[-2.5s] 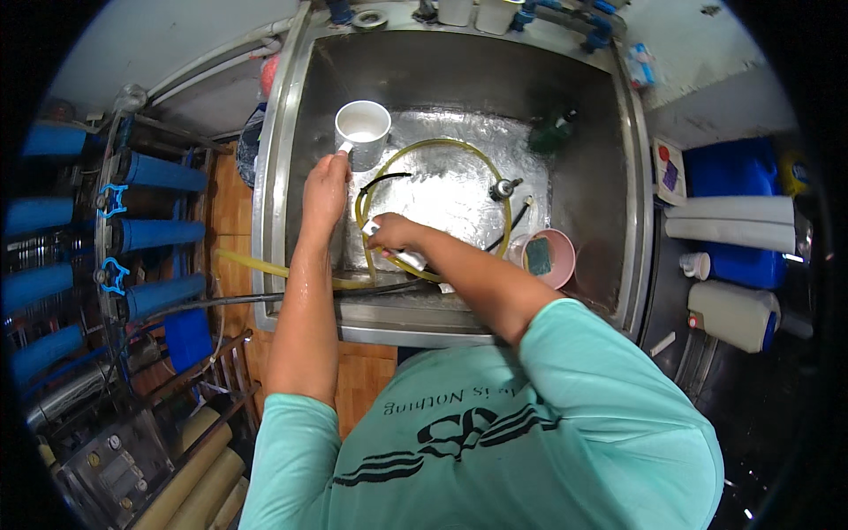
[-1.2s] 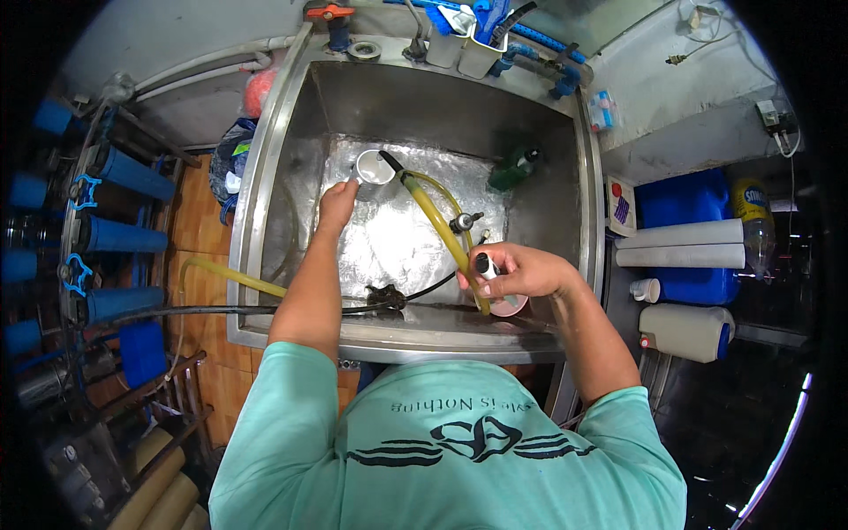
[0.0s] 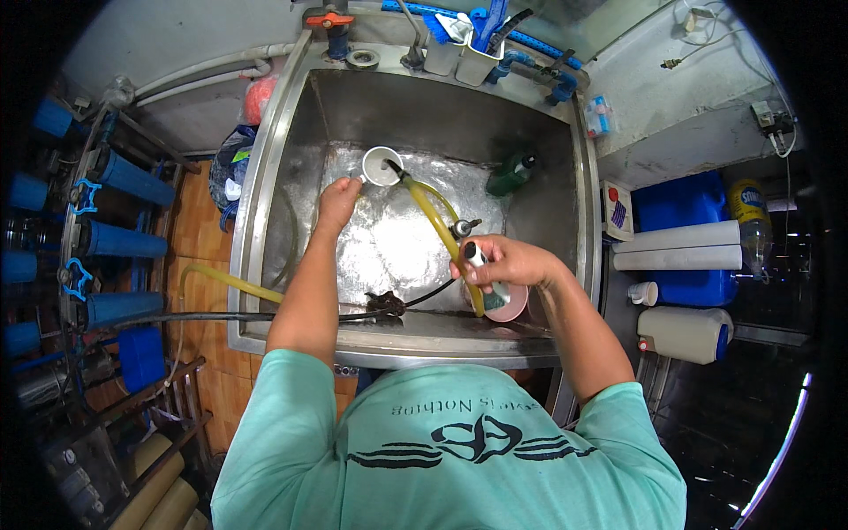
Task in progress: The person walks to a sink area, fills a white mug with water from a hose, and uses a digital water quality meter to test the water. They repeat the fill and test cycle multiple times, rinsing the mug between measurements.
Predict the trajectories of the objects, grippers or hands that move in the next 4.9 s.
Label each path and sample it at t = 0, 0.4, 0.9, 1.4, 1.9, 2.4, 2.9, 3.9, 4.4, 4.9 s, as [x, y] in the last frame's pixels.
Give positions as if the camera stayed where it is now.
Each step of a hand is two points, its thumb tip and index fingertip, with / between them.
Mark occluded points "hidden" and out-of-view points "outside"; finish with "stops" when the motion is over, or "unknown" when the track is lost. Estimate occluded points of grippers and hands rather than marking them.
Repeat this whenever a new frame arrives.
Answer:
white mug: [380, 171] [384, 172] [358, 139] [357, 111] [372, 165] [390, 157] [387, 163] [353, 98] [347, 77] [381, 151]
white digital water meter: [476, 258] [464, 256] [532, 263] [529, 265] [500, 265] [473, 259] [482, 247] [541, 263] [544, 268] [532, 282]
yellow hose with black tip: [443, 231] [432, 235] [507, 220] [504, 224] [466, 228] [443, 228] [453, 220] [517, 222] [521, 224] [492, 229]
left hand: [359, 180]/[356, 195] [360, 183]/[362, 196] [361, 171]/[352, 166] [349, 151]/[345, 143] [349, 164]/[350, 174] [365, 164]/[365, 175] [363, 169]/[365, 179] [347, 138]/[338, 132] [343, 110]/[328, 111] [358, 155]/[359, 164]
right hand: [466, 280]/[459, 274] [458, 281]/[452, 276] [518, 269]/[522, 266] [516, 274]/[520, 270] [490, 288]/[478, 278] [466, 279]/[459, 275] [469, 268]/[465, 265] [527, 270]/[528, 265] [530, 279]/[527, 272] [519, 312]/[519, 301]

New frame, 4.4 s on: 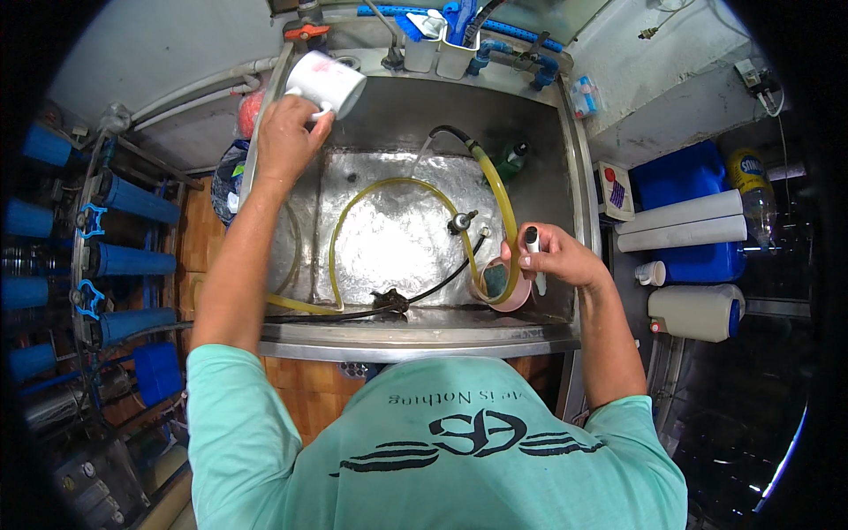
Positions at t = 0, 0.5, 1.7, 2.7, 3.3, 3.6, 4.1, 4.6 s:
white mug: [326, 85] [371, 153] [371, 165] [379, 172] [383, 157] [349, 129] [331, 103] [356, 159]
white digital water meter: [534, 252] [519, 265] [508, 266] [504, 256] [504, 248] [533, 242] [535, 241] [513, 244]
yellow hose with black tip: [506, 209] [476, 216] [457, 222] [462, 219] [463, 218] [497, 200] [500, 197] [472, 202]
left hand: [326, 116]/[312, 119] [349, 159]/[351, 167] [352, 170]/[351, 186] [359, 176]/[357, 191] [364, 160]/[363, 172] [353, 161]/[345, 156] [335, 137]/[324, 133] [338, 162]/[338, 174]
right hand: [521, 263]/[518, 257] [508, 296]/[508, 286] [503, 298]/[487, 286] [495, 289]/[481, 277] [500, 275]/[488, 265] [521, 262]/[511, 251] [521, 261]/[510, 250] [506, 274]/[506, 264]

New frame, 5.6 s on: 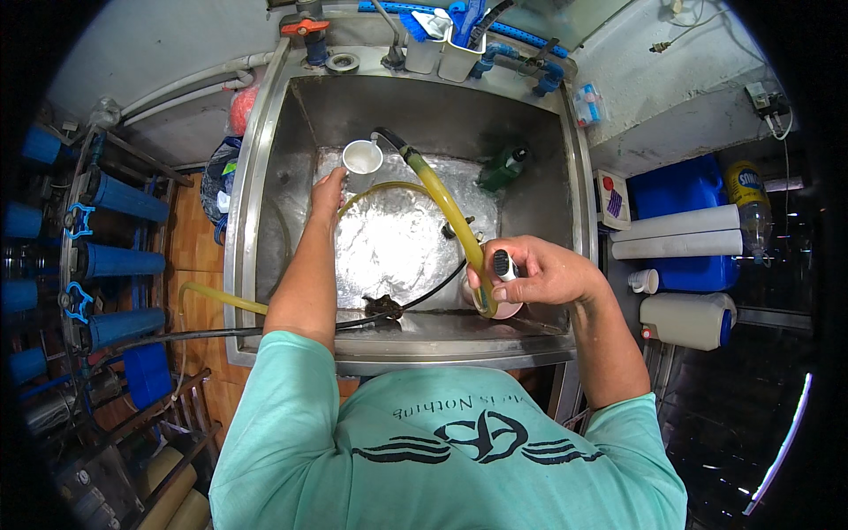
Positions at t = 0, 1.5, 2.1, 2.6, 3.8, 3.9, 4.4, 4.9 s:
white mug: [362, 164] [359, 166] [310, 150] [354, 148] [655, 287] [649, 298] [647, 314] [657, 312]
white digital water meter: [504, 266] [504, 264] [449, 203] [575, 204] [713, 333] [712, 341] [699, 337] [699, 317]
yellow hose with black tip: [457, 221] [457, 219] [431, 210] [412, 190] stops
left hand: [344, 168]/[342, 180] [342, 170]/[341, 183] [286, 160]/[287, 177] [316, 152]/[312, 171] [644, 263]/[626, 269] [641, 272]/[624, 278] [642, 292]/[625, 296] [655, 292]/[638, 298]
right hand: [496, 301]/[478, 286] [496, 298]/[478, 283] [437, 221]/[444, 219] [611, 173]/[581, 167] [746, 350]/[743, 326] [745, 359]/[742, 333] [732, 348]/[728, 325] [732, 325]/[726, 303]

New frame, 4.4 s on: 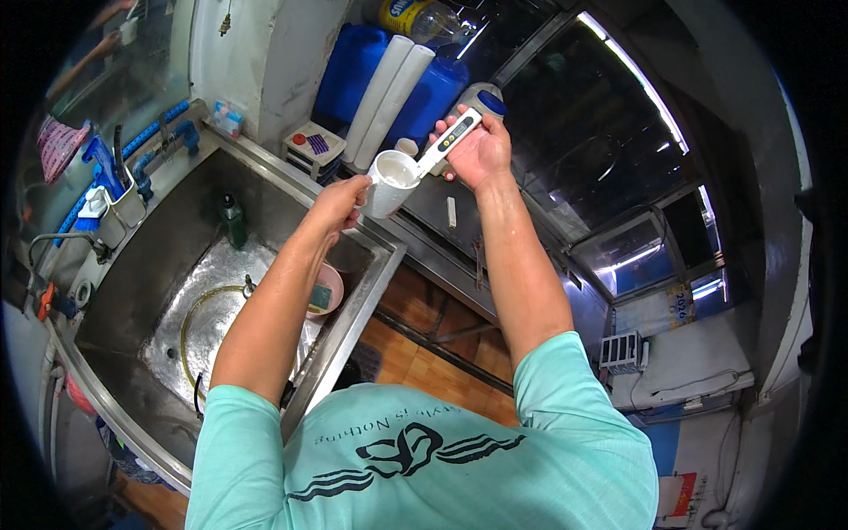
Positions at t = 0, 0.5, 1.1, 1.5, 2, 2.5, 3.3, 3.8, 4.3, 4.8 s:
white mug: [391, 183] [396, 171] [399, 169] [400, 171] [397, 171] [396, 174] [386, 176] [373, 173] [364, 172] [363, 172]
white digital water meter: [448, 142] [436, 132] [427, 133] [425, 135] [420, 135] [420, 138] [407, 139] [393, 135] [384, 133] [383, 132]
left hand: [368, 178]/[362, 195] [377, 166]/[373, 183] [378, 162]/[371, 180] [378, 164]/[372, 179] [375, 163]/[369, 179] [372, 165]/[368, 180] [362, 167]/[357, 182] [349, 166]/[345, 181] [341, 165]/[336, 182] [340, 166]/[336, 181]
right hand: [481, 113]/[458, 108] [467, 102]/[443, 99] [453, 105]/[430, 102] [449, 106]/[426, 106] [444, 107]/[421, 106] [442, 110]/[418, 109] [428, 109]/[403, 111] [412, 105]/[387, 107] [403, 103]/[379, 107] [400, 103]/[378, 106]

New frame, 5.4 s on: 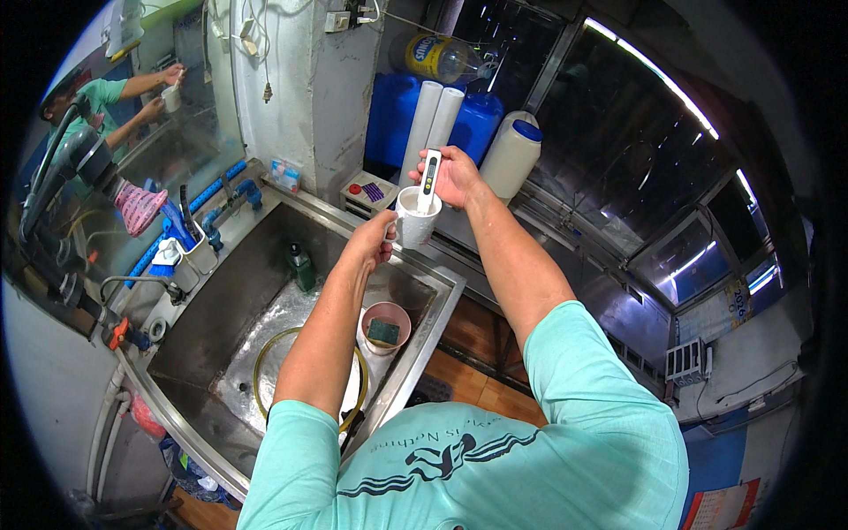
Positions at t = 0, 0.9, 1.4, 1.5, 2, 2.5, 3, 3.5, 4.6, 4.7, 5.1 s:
white mug: [417, 217] [412, 217] [408, 218] [408, 217] [401, 213] [396, 212] [378, 215] [345, 234] [232, 316] [247, 317] [299, 298]
white digital water meter: [429, 179] [424, 178] [416, 177] [413, 176] [402, 174] [397, 171] [381, 174] [358, 168] [369, 254] [369, 273] [342, 318]
left hand: [394, 212]/[393, 228] [390, 215]/[388, 227] [387, 216]/[386, 229] [385, 215]/[386, 228] [381, 214]/[381, 226] [375, 212]/[375, 224] [356, 214]/[358, 231] [324, 243]/[326, 258] [245, 325]/[244, 334] [241, 325]/[251, 333] [298, 317]/[273, 316]
right hand: [439, 149]/[420, 155] [434, 148]/[413, 154] [423, 147]/[404, 154] [420, 146]/[401, 154] [408, 142]/[390, 152] [403, 140]/[384, 149] [387, 142]/[369, 152] [375, 130]/[354, 139] [350, 235]/[347, 241] [339, 265]/[340, 265] [304, 315]/[307, 318]

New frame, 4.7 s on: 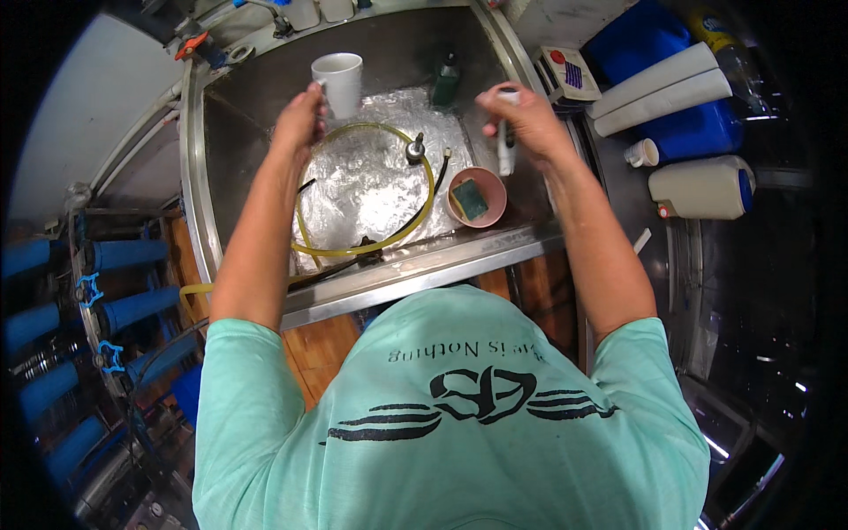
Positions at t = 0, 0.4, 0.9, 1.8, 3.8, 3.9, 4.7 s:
white mug: [338, 83] [412, 101] [441, 90] [466, 116] [426, 117] [430, 118] [426, 111]
white digital water meter: [506, 135] [440, 154] [478, 137] [514, 158] hidden hidden hidden
black hose with valve: [368, 256] [368, 256] [368, 256] [401, 225] [337, 205] [337, 205] [336, 197]
left hand: [325, 86]/[330, 100] [395, 119]/[371, 100] [428, 182]/[421, 169] [394, 232]/[395, 225] [326, 211]/[339, 205] [327, 211]/[340, 205] [327, 203]/[341, 196]
right hand: [481, 98]/[482, 100] [402, 120]/[403, 125] [443, 105]/[445, 106] [478, 122]/[485, 130] [442, 125]/[445, 123] [443, 125]/[446, 123] [437, 120]/[446, 116]

